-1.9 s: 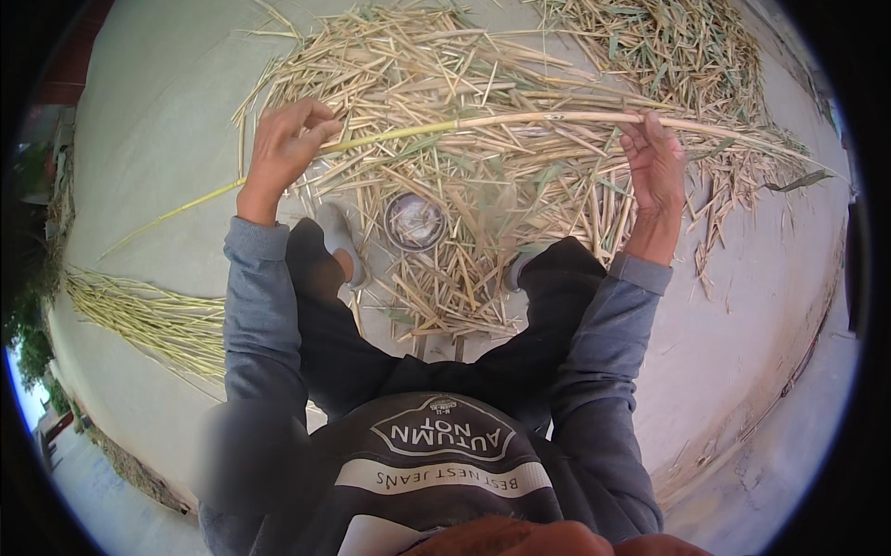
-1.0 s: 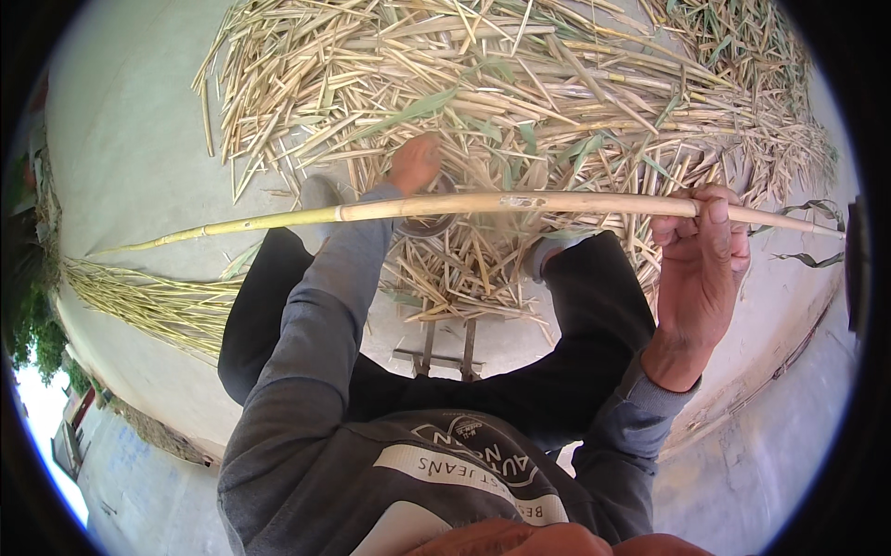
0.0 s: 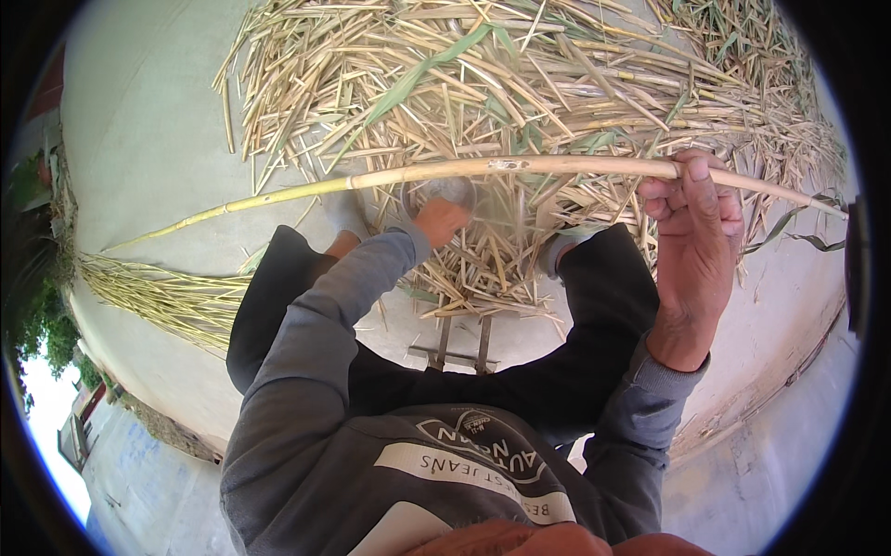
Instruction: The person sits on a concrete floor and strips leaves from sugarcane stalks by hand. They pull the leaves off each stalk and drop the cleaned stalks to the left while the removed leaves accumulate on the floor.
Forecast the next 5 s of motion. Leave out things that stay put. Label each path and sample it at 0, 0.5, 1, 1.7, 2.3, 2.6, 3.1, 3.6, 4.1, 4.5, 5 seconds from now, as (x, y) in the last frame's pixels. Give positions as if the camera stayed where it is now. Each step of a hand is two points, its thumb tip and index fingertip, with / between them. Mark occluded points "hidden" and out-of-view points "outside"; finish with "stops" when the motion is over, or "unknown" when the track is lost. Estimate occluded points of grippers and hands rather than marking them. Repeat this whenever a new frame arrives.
long yellow cane stalk: (452, 168) (501, 134) (591, 165) (512, 106) (523, 130) (527, 133) (528, 116) (539, 119) (540, 109) (550, 122) (504, 108)
left hand: (449, 224)/(456, 224) (502, 243)/(502, 236) (556, 192)/(555, 156) (520, 290)/(530, 268) (510, 173)/(501, 128) (506, 165)/(495, 140) (415, 101)/(400, 77) (509, 156)/(503, 89) (411, 147)/(397, 126) (510, 140)/(497, 130) (365, 53)/(368, 56)
right hand: (701, 166)/(676, 148) (677, 130)/(645, 126) (682, 142)/(644, 155) (700, 108)/(671, 127) (717, 120)/(682, 128) (722, 123)/(683, 131) (722, 120)/(692, 119) (661, 110)/(642, 98) (739, 116)/(716, 117) (660, 118)/(638, 106) (676, 103)/(657, 106)

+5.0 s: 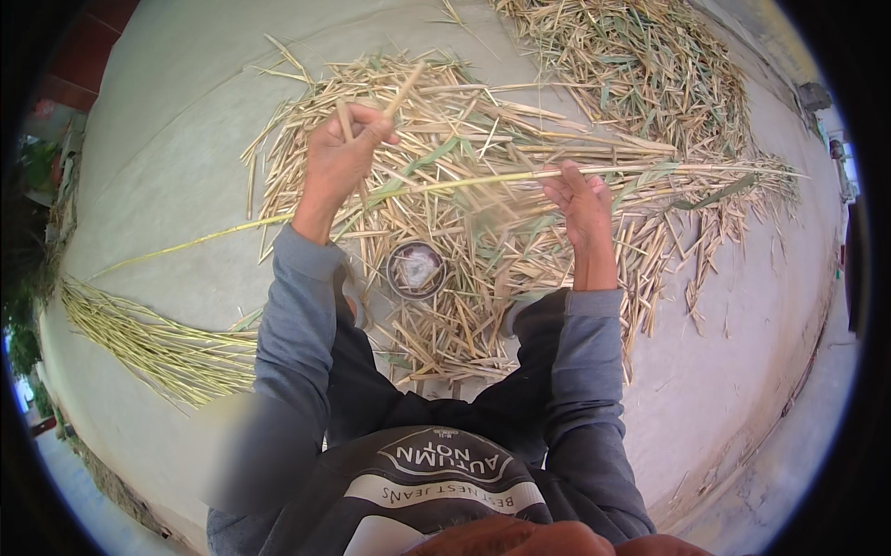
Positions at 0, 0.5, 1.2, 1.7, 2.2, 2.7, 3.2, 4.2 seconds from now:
long yellow cane stalk: (462, 182) (461, 173) (496, 173) (485, 172) (484, 148) (495, 176) (495, 176) (471, 179)
left hand: (399, 133)/(397, 136) (415, 170)/(397, 151) (472, 187)/(466, 173) (469, 188)/(464, 172) (460, 156)/(453, 147) (486, 186)/(481, 173) (493, 187)/(488, 169) (446, 193)/(433, 186)
right hand: (565, 160)/(557, 168) (579, 150)/(571, 166) (543, 157)/(533, 167) (559, 159)/(562, 173) (626, 194)/(614, 194) (558, 160)/(552, 165) (548, 159)/(543, 169) (551, 156)/(547, 161)

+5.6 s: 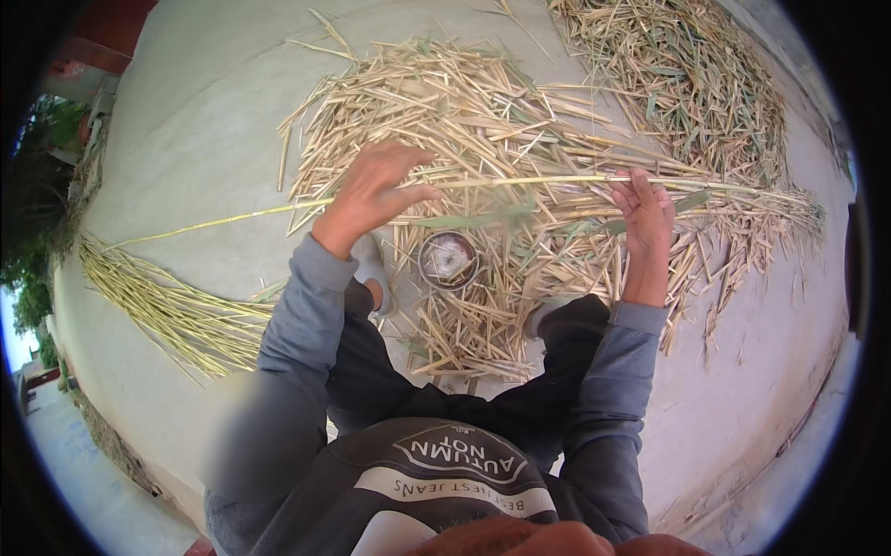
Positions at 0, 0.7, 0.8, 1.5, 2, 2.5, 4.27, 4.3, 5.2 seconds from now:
long yellow cane stalk: (466, 183) (488, 185) (493, 181) (520, 179) (508, 154) (521, 175) (519, 157) (517, 160) (489, 181)
left hand: (444, 204)/(437, 173) (399, 140)/(395, 139) (414, 142)/(401, 131) (490, 191)/(477, 183) (461, 162)/(453, 159) (519, 191)/(515, 170) (513, 170)/(508, 158) (514, 172)/(509, 160) (484, 198)/(474, 171)
right hand: (636, 169)/(631, 175) (651, 171)/(644, 166) (643, 170)/(637, 166) (636, 164)/(625, 174) (595, 202)/(602, 201) (622, 164)/(616, 174) (605, 181)/(611, 183) (600, 182)/(606, 183) (597, 161)/(588, 169)

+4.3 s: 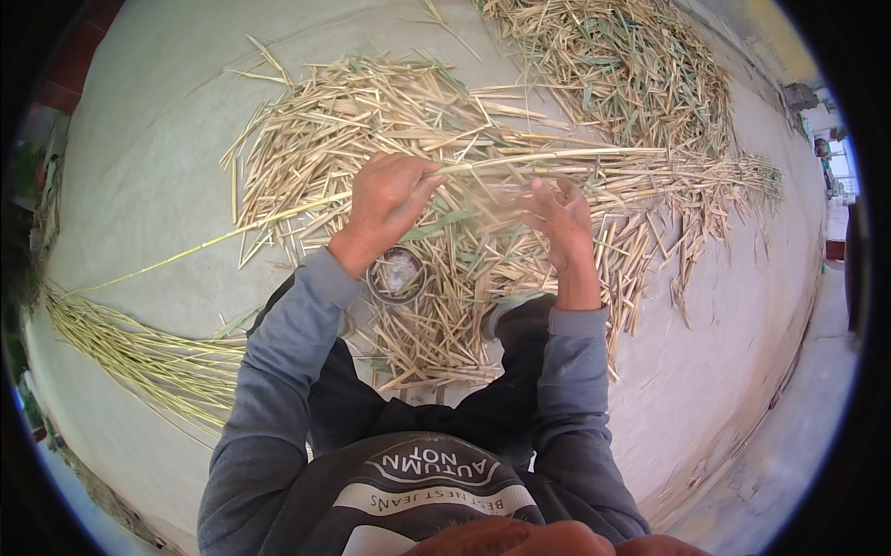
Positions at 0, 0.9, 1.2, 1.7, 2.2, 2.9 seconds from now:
long yellow cane stalk: (443, 170) (421, 193) (418, 194) (437, 193) (432, 195) (469, 196)
left hand: (441, 182)/(435, 171) (414, 212)/(402, 187) (412, 208)/(406, 196) (441, 204)/(434, 186) (437, 206)/(429, 192) (460, 207)/(468, 199)
right hand: (532, 179)/(541, 179) (526, 159)/(520, 168) (531, 158)/(524, 170) (521, 160)/(516, 174) (526, 164)/(516, 174) (519, 165)/(510, 187)

